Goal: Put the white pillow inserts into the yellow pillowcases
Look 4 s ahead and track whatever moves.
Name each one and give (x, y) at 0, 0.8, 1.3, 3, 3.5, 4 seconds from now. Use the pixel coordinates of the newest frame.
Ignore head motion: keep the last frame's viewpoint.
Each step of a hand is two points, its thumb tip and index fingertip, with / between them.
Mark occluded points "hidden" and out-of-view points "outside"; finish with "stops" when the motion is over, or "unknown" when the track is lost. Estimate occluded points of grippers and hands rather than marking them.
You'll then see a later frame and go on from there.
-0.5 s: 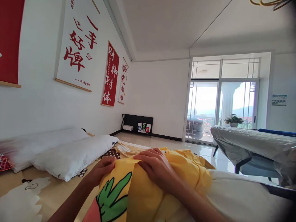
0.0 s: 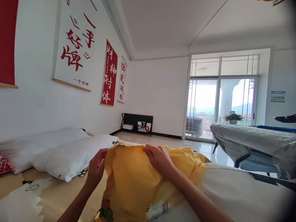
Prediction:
yellow carrot-print pillowcase: (141, 179) (144, 177) (140, 166) (132, 150) (116, 161) (110, 175)
white pillow insert with navy trim: (227, 197) (227, 197) (227, 197) (227, 197) (191, 210) (164, 202)
left hand: (108, 157)/(113, 153) (118, 162)/(115, 163) (122, 144)/(119, 145) (101, 135)/(96, 136) (103, 135)/(97, 141) (135, 157)/(136, 149)
right hand: (145, 148)/(148, 158) (170, 155)/(170, 157) (190, 153)/(199, 159) (193, 128)/(196, 132) (198, 168)/(199, 165) (172, 186)/(170, 176)

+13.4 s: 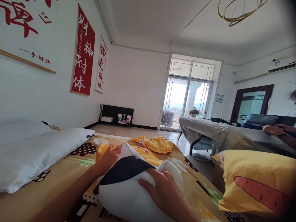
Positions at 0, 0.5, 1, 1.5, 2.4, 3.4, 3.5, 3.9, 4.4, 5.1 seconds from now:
yellow carrot-print pillowcase: (134, 153) (128, 151) (122, 150) (131, 151) (125, 149) (139, 141) (138, 143) (137, 143) (137, 142) (127, 151)
white pillow insert with navy trim: (136, 188) (133, 195) (133, 182) (133, 189) (138, 184) (172, 183) (171, 180) (168, 180) (171, 179) (157, 194)
right hand: (140, 181)/(143, 180) (134, 175)/(136, 174) (134, 160)/(136, 157) (130, 167)/(134, 168) (140, 158)/(142, 159) (139, 175)/(137, 159) (139, 168)/(138, 156) (138, 163)/(138, 155) (145, 155)/(144, 153) (156, 190)/(161, 173)

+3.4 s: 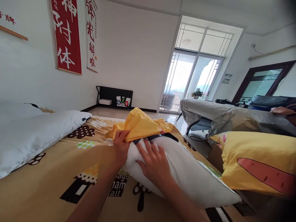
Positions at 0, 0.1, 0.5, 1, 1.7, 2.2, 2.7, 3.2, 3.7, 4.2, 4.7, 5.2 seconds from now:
yellow carrot-print pillowcase: (138, 125) (138, 127) (136, 126) (136, 126) (124, 136) (123, 142) (127, 142) (117, 145) (123, 148) (115, 147) (140, 145) (172, 141)
white pillow insert with navy trim: (176, 170) (174, 165) (170, 165) (173, 165) (159, 181) (151, 184) (141, 180) (141, 171) (147, 186) (142, 184) (147, 163) (166, 197)
left hand: (128, 137)/(130, 132) (126, 140)/(130, 135) (113, 144)/(114, 140) (124, 155)/(128, 156) (124, 164)/(125, 166) (116, 158)/(116, 159) (109, 159)/(108, 162) (108, 166)/(106, 176) (111, 172)/(109, 180) (100, 181)/(101, 190) unknown
right hand: (138, 160)/(136, 144) (138, 153)/(137, 140) (137, 148)/(138, 140) (146, 140)/(144, 137) (157, 179)/(163, 160) (137, 183)/(139, 159) (130, 174)/(130, 164) (118, 165)/(119, 167) (128, 181)/(126, 174) (159, 176)/(156, 168) (123, 171)/(121, 158) outside/(149, 198)

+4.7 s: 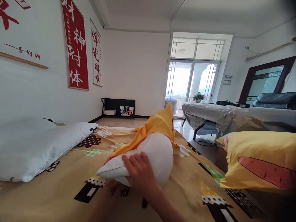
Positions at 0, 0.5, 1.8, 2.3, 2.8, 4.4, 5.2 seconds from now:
yellow carrot-print pillowcase: (140, 147) (166, 141) (152, 138) (145, 134) (143, 130) (146, 135) (163, 153)
white pillow insert with navy trim: (146, 160) (159, 184) hidden (149, 162) (150, 156) (154, 158) (127, 158)
right hand: (126, 168)/(124, 157) (157, 216)/(147, 187) unknown

